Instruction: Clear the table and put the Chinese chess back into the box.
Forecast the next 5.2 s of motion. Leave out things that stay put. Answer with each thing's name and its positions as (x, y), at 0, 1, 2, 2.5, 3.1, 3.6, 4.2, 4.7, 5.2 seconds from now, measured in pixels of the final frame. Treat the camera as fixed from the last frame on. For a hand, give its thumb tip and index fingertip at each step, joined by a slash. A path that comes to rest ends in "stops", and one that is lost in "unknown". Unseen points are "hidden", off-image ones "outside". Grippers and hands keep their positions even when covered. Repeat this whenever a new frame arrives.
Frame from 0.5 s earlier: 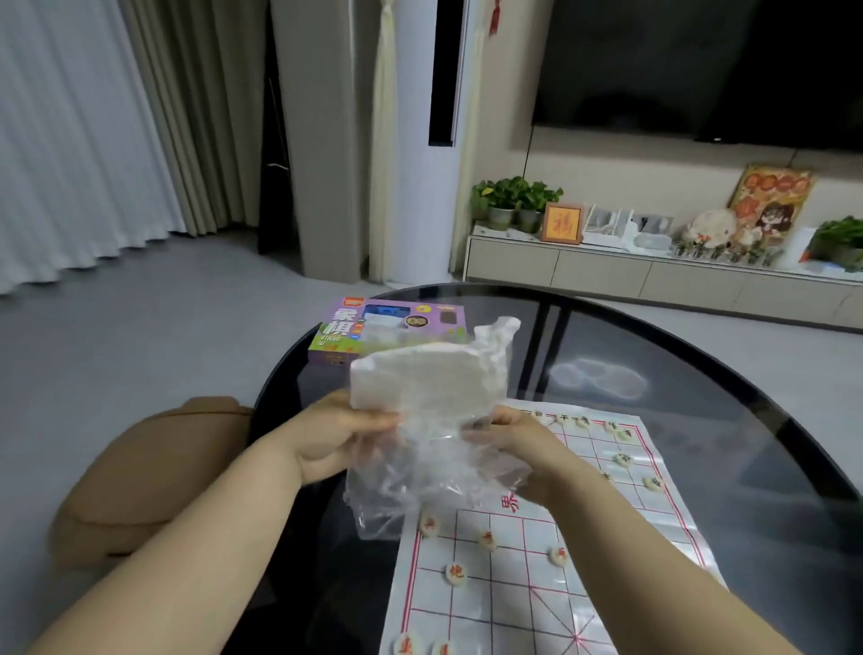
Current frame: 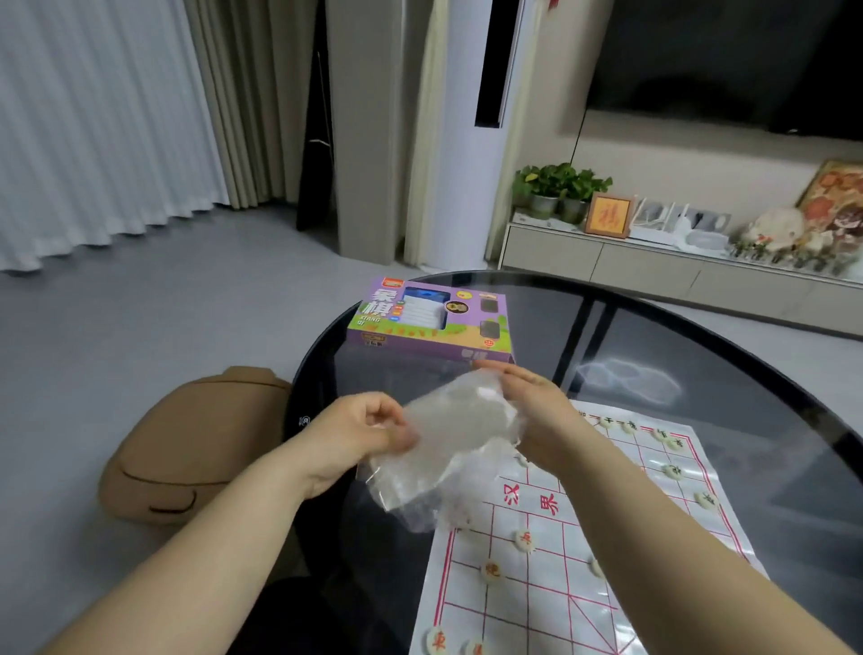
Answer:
clear plastic bag bundle with white wrapping: (445, 446) (239, 465) (268, 411) (181, 435) (192, 459) (192, 459) hidden hidden hidden
brown trash can lid: (202, 429) (202, 429) (203, 370) (177, 363) (206, 371) (208, 402) (218, 435) (215, 431) (204, 424)
left hand: (430, 442)/(413, 429) (144, 477)/(160, 476) (138, 500)/(160, 475) (143, 442)/(139, 430) (159, 415)/(135, 391) (141, 393)/(148, 373) (169, 504)/(174, 503) (165, 460)/(176, 435) (375, 424)/(384, 420)
right hand: (477, 370)/(465, 369) (268, 454)/(258, 451) (283, 401)/(274, 387) (215, 392)/(225, 367) (259, 386)/(255, 348) (239, 407)/(225, 402) (216, 496)/(224, 468) (200, 481)/(198, 443) (398, 413)/(380, 396)

